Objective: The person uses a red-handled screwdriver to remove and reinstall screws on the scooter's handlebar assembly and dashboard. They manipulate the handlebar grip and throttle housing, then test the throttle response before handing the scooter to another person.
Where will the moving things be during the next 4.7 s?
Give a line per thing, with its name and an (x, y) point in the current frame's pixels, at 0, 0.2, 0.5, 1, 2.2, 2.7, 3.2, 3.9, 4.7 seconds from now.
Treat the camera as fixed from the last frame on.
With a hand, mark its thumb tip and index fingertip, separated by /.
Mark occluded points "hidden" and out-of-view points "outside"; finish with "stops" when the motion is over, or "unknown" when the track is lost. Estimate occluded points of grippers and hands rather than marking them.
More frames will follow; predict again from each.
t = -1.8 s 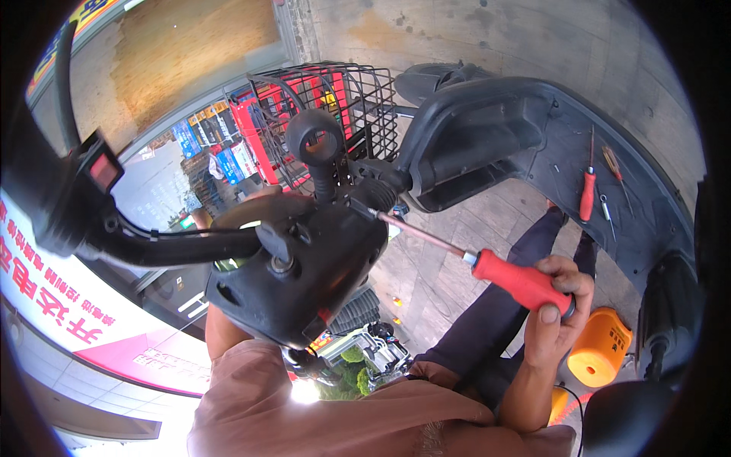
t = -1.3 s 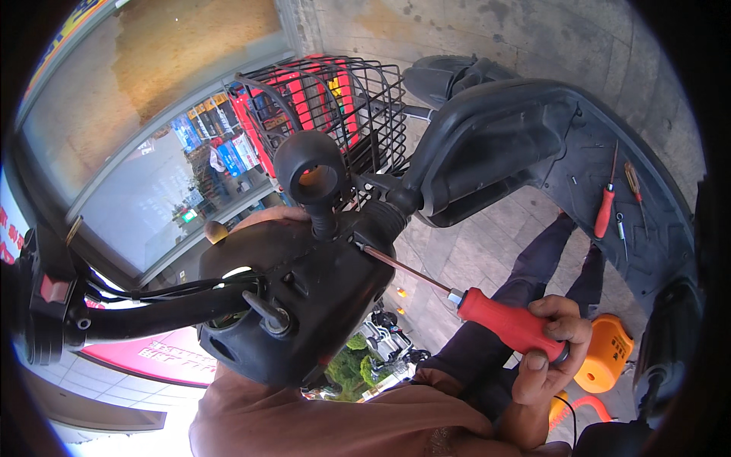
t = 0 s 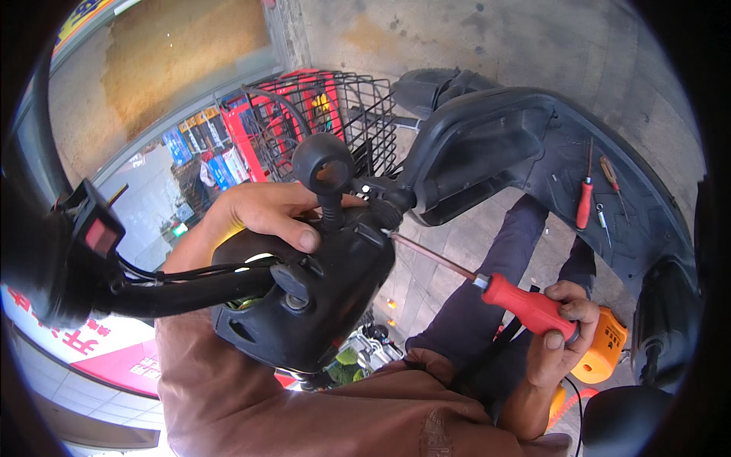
large red-handled screwdriver: (498, 291) (503, 292) (490, 293) (468, 289) (457, 283) (453, 281) stops
left hand: (315, 246)/(366, 209) (316, 273)/(367, 220) (321, 275)/(369, 221) (323, 269)/(364, 216) (320, 265)/(361, 216) (324, 261)/(361, 212) stops
right hand: (551, 339)/(563, 311) (553, 336)/(566, 310) (543, 332)/(555, 310) (524, 328)/(537, 306) (498, 325)/(520, 301) (494, 324)/(514, 294) (498, 320)/(530, 287) (503, 332)/(524, 300) (498, 328)/(517, 303)

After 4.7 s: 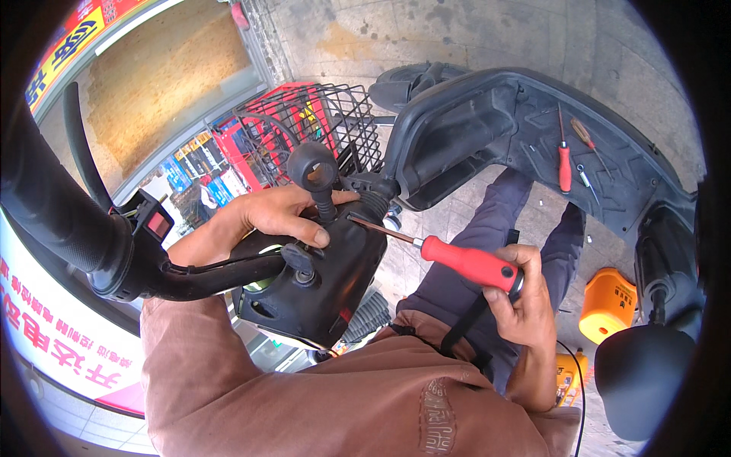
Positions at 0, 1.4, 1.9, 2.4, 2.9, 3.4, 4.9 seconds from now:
large red-handled screwdriver: (436, 250) (436, 250) (438, 245) (438, 277) (406, 288) (408, 280) (476, 266)
left hand: (326, 244)/(355, 202) (327, 243)/(354, 204) (319, 227)/(347, 193) (207, 318)/(232, 229) (274, 338)/(230, 246) (273, 332)/(226, 245) (280, 336)/(265, 240)
right hand: (486, 286)/(501, 262) (487, 278)/(500, 264) (490, 275)/(497, 250) (495, 318)/(513, 279) (448, 329)/(480, 295) (459, 315)/(482, 281) (534, 270)/(523, 271)

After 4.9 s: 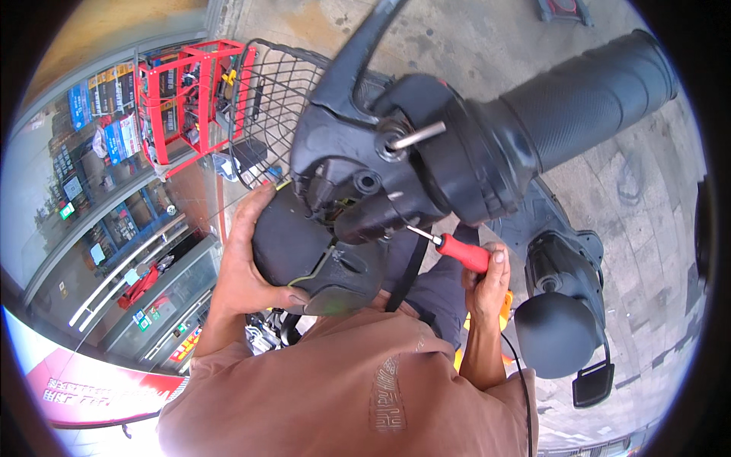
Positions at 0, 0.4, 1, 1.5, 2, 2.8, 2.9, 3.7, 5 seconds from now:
large red-handled screwdriver: (451, 246) (448, 246) (446, 245) (460, 251) (461, 251) (479, 249) (479, 249) (490, 245) (479, 249)
left hand: (307, 305)/(266, 194) (291, 298)/(252, 198) (307, 272)/(316, 210) (305, 271)/(333, 212) (314, 267)/(338, 216) (313, 267)/(343, 216) (312, 265)/(343, 215) (316, 262)/(347, 212) (324, 262)/(363, 221)
right hand: (497, 250)/(484, 252) (495, 256)/(483, 246) (490, 254)/(481, 242) (495, 251)/(480, 245) (491, 251)/(480, 240) (505, 253)/(490, 235) stops

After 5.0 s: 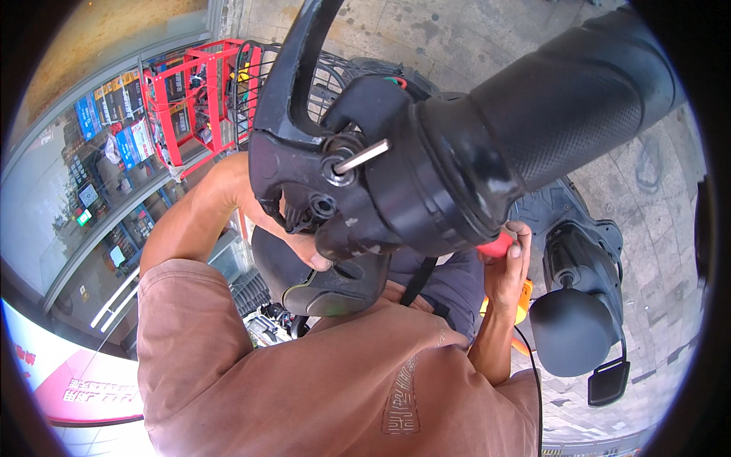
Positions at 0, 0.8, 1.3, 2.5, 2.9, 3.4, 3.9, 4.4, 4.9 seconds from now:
large red-handled screwdriver: (491, 244) (465, 230) (467, 226) (467, 217) (470, 223) (472, 220) (466, 225) (468, 222) (466, 229)
left hand: (320, 267)/(358, 225) (307, 260)/(348, 197) (312, 263)/(346, 200) (319, 268)/(357, 201) (316, 276)/(363, 207) (313, 278)/(371, 208) (319, 265)/(365, 199) (317, 263)/(349, 200) (318, 264)/(344, 199)
right hand: (521, 244)/(508, 227) (516, 242)/(510, 222) (522, 238)/(515, 217) (520, 221)/(511, 207) (525, 232)/(516, 211) (532, 226)/(514, 209) (516, 232)/(507, 219) (526, 238)/(522, 218) (520, 243)/(517, 224)

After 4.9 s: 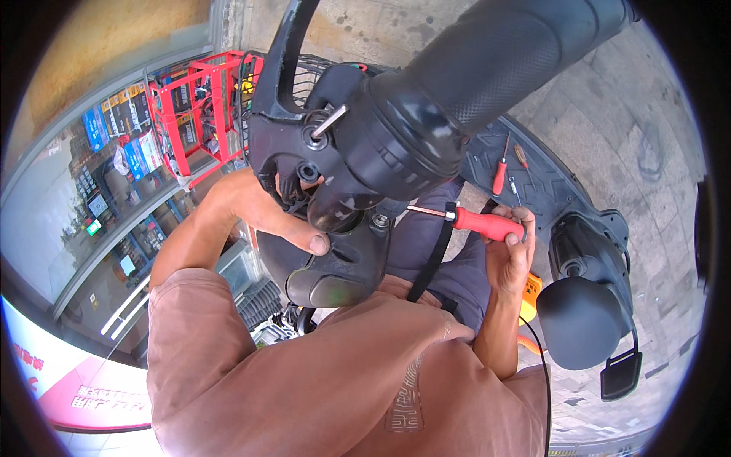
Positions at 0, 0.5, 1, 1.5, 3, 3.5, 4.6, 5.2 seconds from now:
large red-handled screwdriver: (465, 219) (464, 223) (460, 226) (452, 243) (449, 241) (440, 250) (454, 246) (447, 250)
left hand: (319, 253)/(343, 194) (326, 254)/(359, 196) (317, 258)/(376, 198) (307, 255)/(369, 198) (294, 264)/(346, 200) (320, 256)/(346, 198) (296, 256)/(345, 198) (284, 279)/(337, 184)
right hand: (519, 230)/(515, 212) (518, 240)/(517, 222) (512, 242)/(508, 226) (495, 269)/(502, 250) (475, 268)/(488, 252) (464, 284)/(482, 274) (469, 282)/(495, 263) (470, 290)/(503, 269)

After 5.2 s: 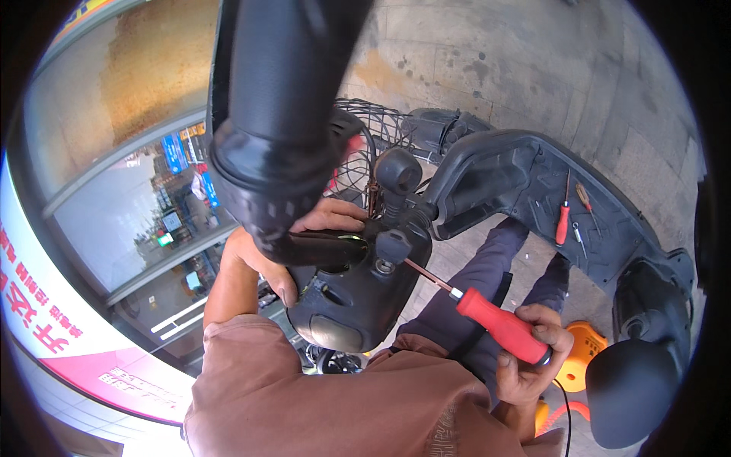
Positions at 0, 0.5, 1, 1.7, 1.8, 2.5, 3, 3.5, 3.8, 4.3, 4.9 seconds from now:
large red-handled screwdriver: (474, 305) (490, 303) (491, 297) (495, 287) (495, 288) (482, 273) (475, 270) (468, 273) (468, 287) (473, 293) (467, 291)
left hand: (290, 310)/(356, 225) (299, 310)/(351, 243) (297, 312)/(359, 239) (307, 298)/(335, 220) (311, 301)/(323, 218) (366, 318)/(313, 236) (364, 307)/(312, 230) (351, 307)/(298, 228) (339, 315)/(287, 230) (329, 335)/(266, 237) (324, 333)/(261, 236)
right hand: (495, 354)/(537, 330) (514, 351)/(549, 318) (532, 336)/(537, 316) (541, 321)/(537, 303) (534, 320)/(535, 303) (523, 308)/(535, 287) (524, 302)/(533, 282) (514, 308)/(528, 283) (505, 316)/(525, 288) (492, 342)/(518, 305) (487, 338)/(519, 299)

